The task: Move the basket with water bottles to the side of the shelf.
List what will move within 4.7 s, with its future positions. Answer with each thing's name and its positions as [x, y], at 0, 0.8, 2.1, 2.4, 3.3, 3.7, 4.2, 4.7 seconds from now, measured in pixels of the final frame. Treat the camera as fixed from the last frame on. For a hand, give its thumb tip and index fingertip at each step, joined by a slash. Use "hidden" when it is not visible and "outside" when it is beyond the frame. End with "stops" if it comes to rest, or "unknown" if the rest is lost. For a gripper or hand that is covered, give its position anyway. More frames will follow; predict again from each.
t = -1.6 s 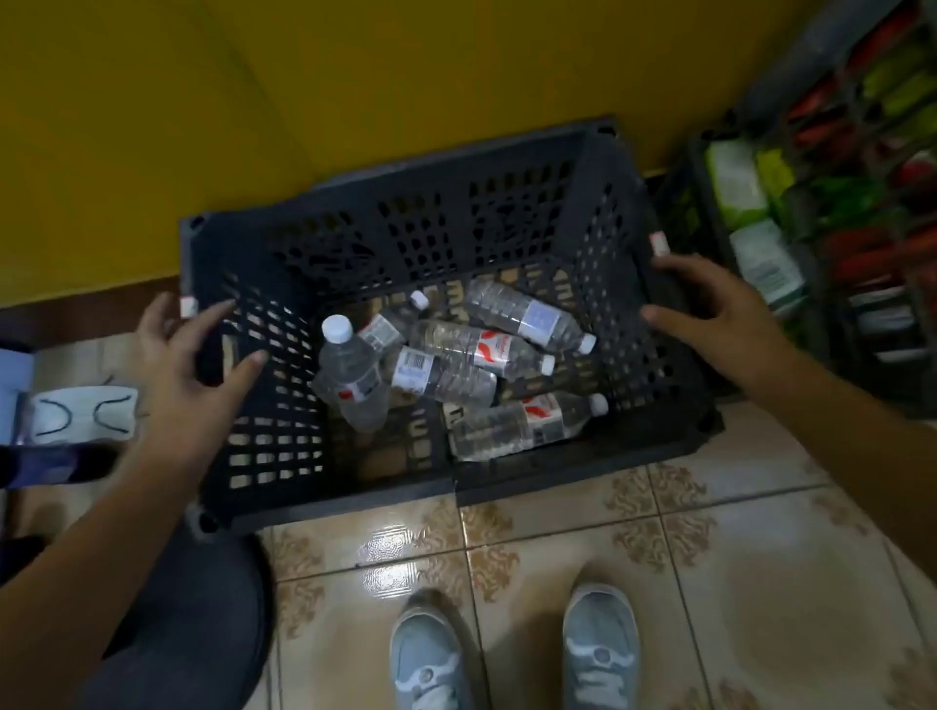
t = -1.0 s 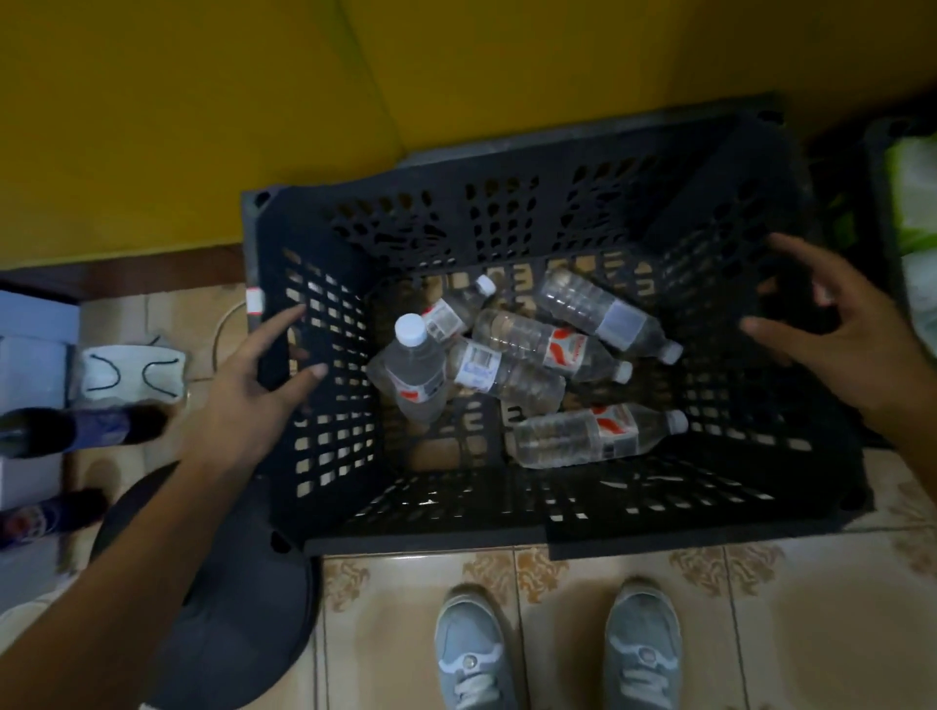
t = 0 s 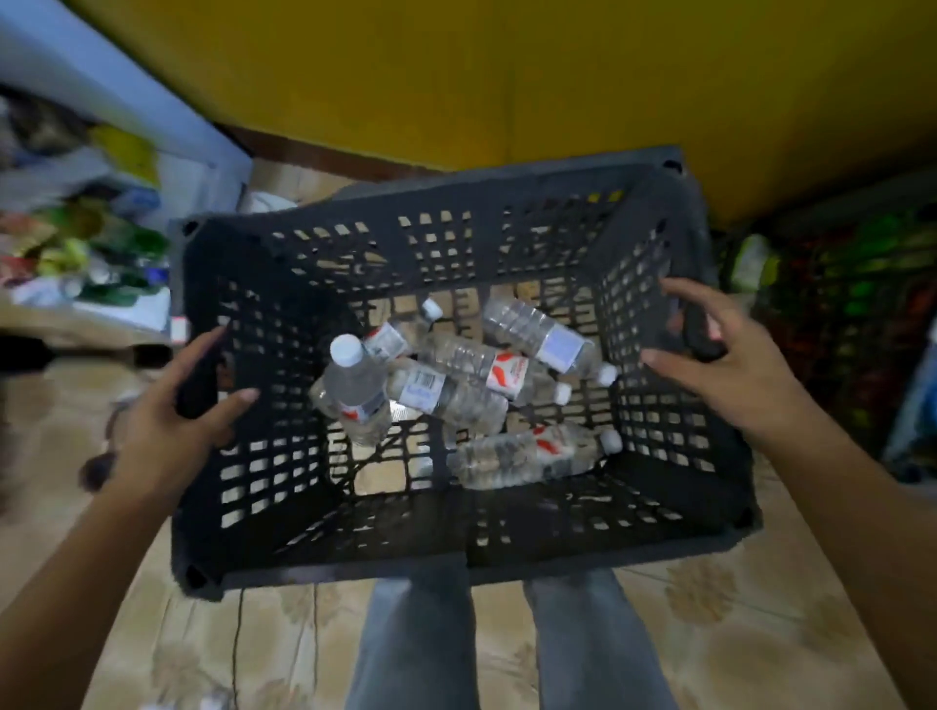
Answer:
black plastic basket: [466, 378] outside outside outside outside outside outside outside
water bottle with red and white label: [381, 345] outside outside outside outside outside outside outside
water bottle with red and white label: [492, 369] outside outside outside outside outside outside outside
water bottle with red and white label: [357, 392] outside outside outside outside outside outside outside
water bottle with white and pale blue label: [444, 397] outside outside outside outside outside outside outside
water bottle with white and pale blue label: [548, 340] outside outside outside outside outside outside outside
water bottle with red and white label: [533, 455] outside outside outside outside outside outside outside

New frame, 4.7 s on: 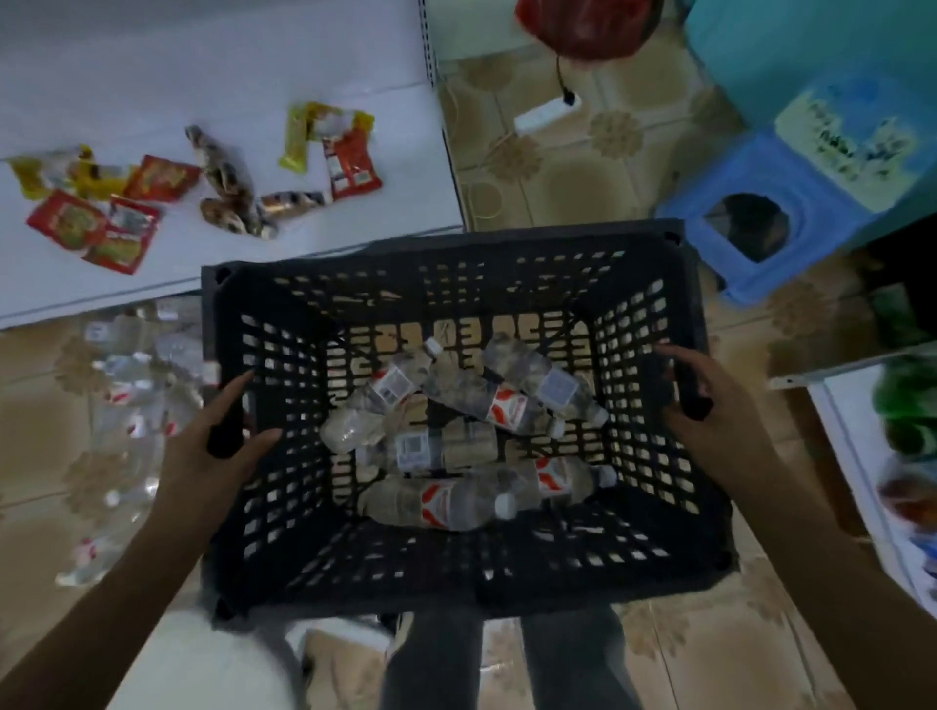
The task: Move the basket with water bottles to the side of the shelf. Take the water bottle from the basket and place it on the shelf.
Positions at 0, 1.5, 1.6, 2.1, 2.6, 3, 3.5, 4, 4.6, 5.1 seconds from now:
black plastic basket: [468, 425] [490, 353] stops
water bottle with red and white label: [379, 398] [427, 357] stops
water bottle with red and white label: [493, 403] [498, 355] stops
water bottle with red and white label: [435, 504] [470, 415] [460, 401] stops
water bottle with white and pale blue label: [429, 449] [461, 390] stops
water bottle with white and pale blue label: [545, 381] [530, 339] stops
water bottle with red and white label: [545, 480] [536, 403] stops
left hand: [278, 432]/[254, 367] [387, 354]/[365, 325] [390, 352]/[373, 333] [198, 416]/[157, 346] unknown
right hand: [653, 399]/[651, 349] [567, 340]/[578, 299] [557, 338]/[559, 305] [475, 344]/[470, 278] unknown

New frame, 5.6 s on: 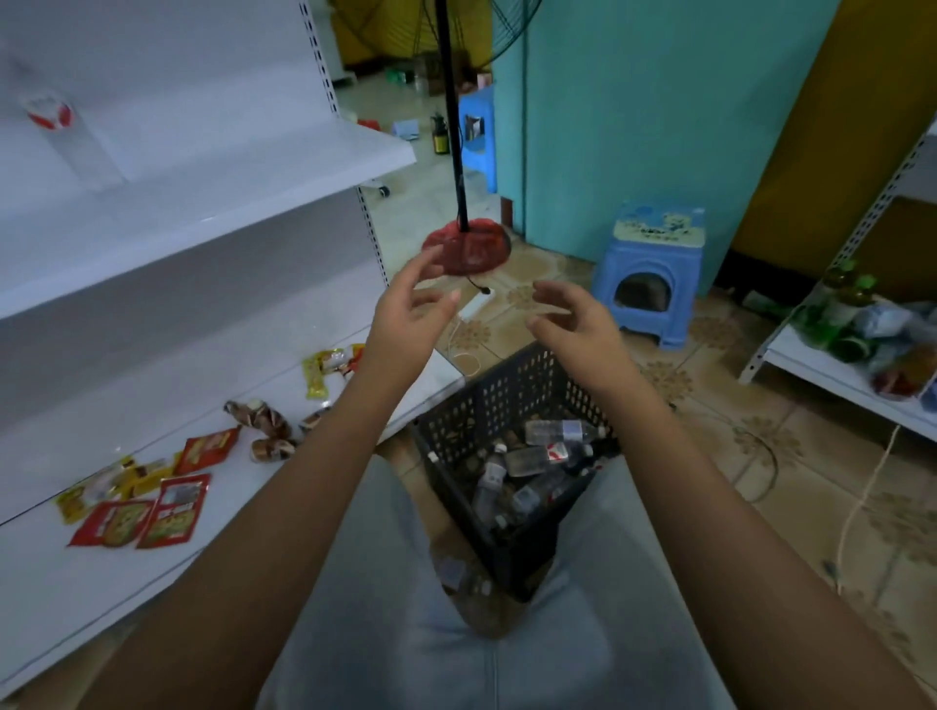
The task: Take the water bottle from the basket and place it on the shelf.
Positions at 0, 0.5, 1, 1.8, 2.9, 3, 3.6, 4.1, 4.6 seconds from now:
water bottle with red and white label: [489, 487] [489, 487] [489, 487] [489, 487] [490, 428] [494, 398] [303, 191] outside outside
left hand: [456, 293]/[441, 250] [455, 315]/[444, 258] [442, 329]/[436, 284] [478, 373]/[482, 352] [460, 456]/[464, 447] [465, 440]/[470, 430] [336, 281]/[315, 231] [36, 258]/outside [19, 143]/outside
right hand: [528, 319]/[531, 284] [543, 354]/[546, 315] [519, 342]/[521, 311] [505, 395]/[510, 386] [485, 432]/[497, 430] [490, 405]/[501, 400] [326, 222]/[343, 193] outside outside

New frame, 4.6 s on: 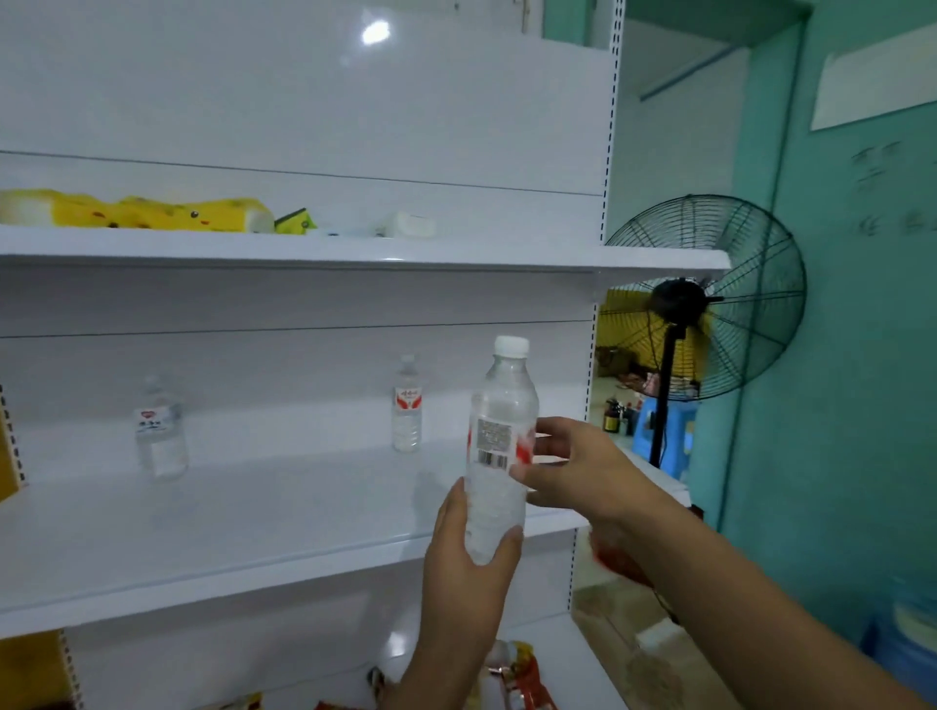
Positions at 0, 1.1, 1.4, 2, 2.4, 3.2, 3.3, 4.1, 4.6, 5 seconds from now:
water bottle with red and white label: [499, 451] [496, 421] [472, 417] [440, 397] [440, 397] hidden hidden hidden hidden [439, 401]
water bottle with red and white label: outside outside outside outside outside outside outside outside outside [557, 532]
left hand: [519, 525]/[491, 466] [501, 480]/[490, 437] [463, 481]/[436, 461] [474, 477]/[446, 464] [479, 487]/[446, 472] outside outside outside outside [533, 641]/[522, 579]
right hand: [506, 475]/[511, 435] [481, 423]/[497, 397] [462, 418]/[476, 399] [432, 404]/[439, 391] [438, 404]/[453, 397] outside outside unknown

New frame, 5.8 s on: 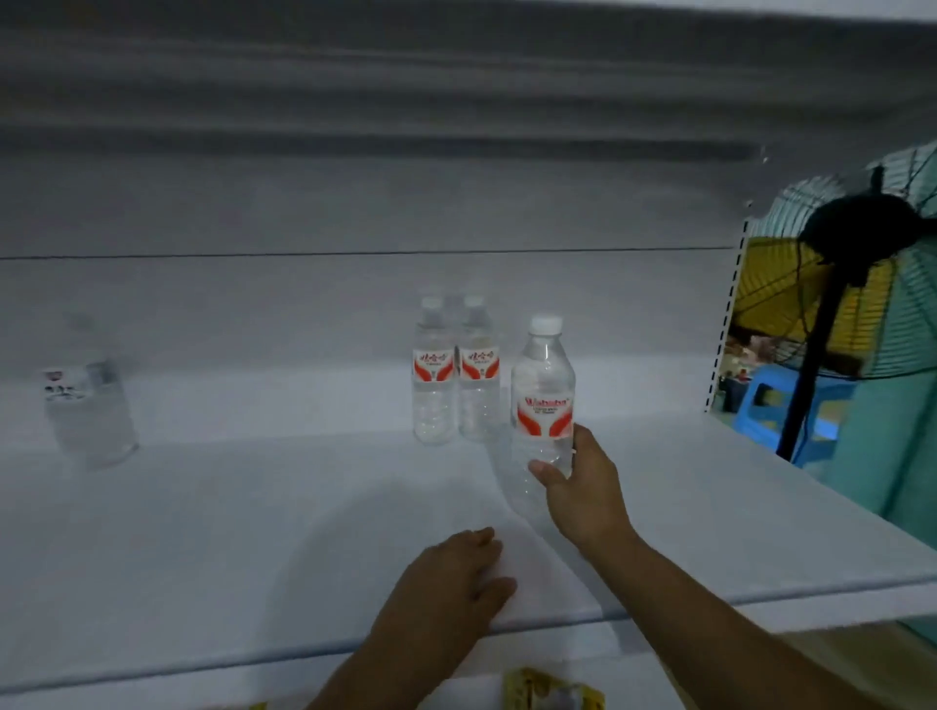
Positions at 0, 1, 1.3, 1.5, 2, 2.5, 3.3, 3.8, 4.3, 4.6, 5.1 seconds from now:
water bottle with red and white label: [543, 417] [520, 364] stops
water bottle with red and white label: outside outside outside outside outside outside outside [648, 469] [570, 370] [562, 360] [560, 366]
left hand: [516, 567]/[508, 519] [540, 608]/[534, 549] outside outside outside outside outside [609, 557]/[568, 495] [563, 554]/[555, 560] [554, 544]/[555, 597] [636, 627]/[621, 606]
right hand: [529, 458]/[543, 426] [690, 526]/[688, 498] outside outside outside outside outside/[579, 604] [612, 501]/[628, 425] [556, 389]/[568, 360] [556, 381]/[564, 360] [792, 514]/[782, 475]

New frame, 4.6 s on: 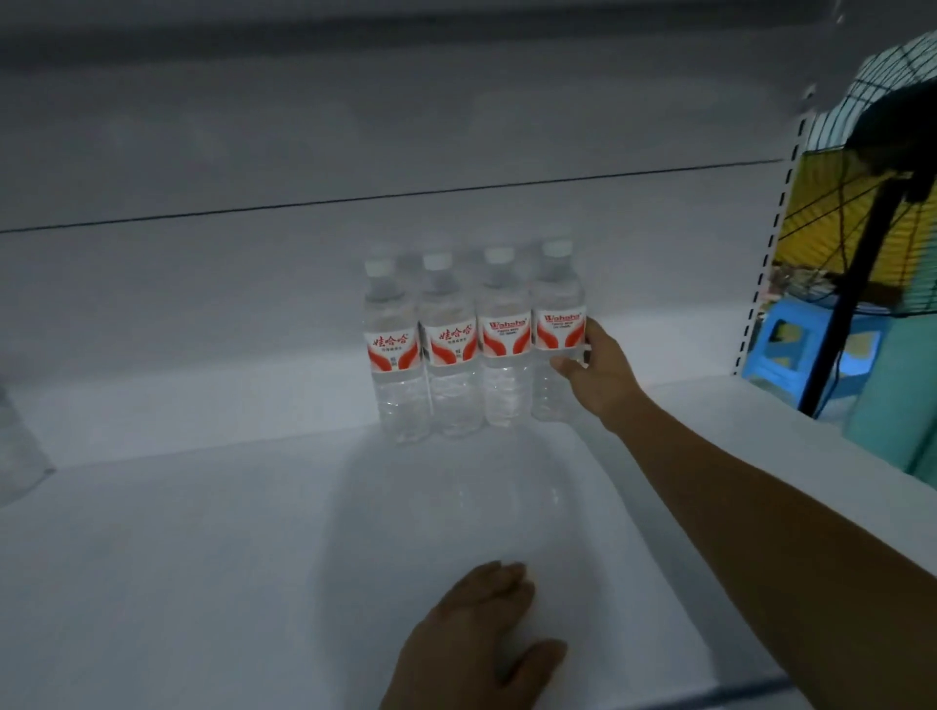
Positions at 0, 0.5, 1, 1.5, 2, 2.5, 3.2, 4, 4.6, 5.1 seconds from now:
water bottle with white and pale blue label: outside outside outside outside outside outside hidden outside outside [14, 418]
left hand: [552, 614]/[558, 662] outside unknown
right hand: [551, 358]/[560, 329] [920, 585]/[891, 511] outside outside outside outside unknown

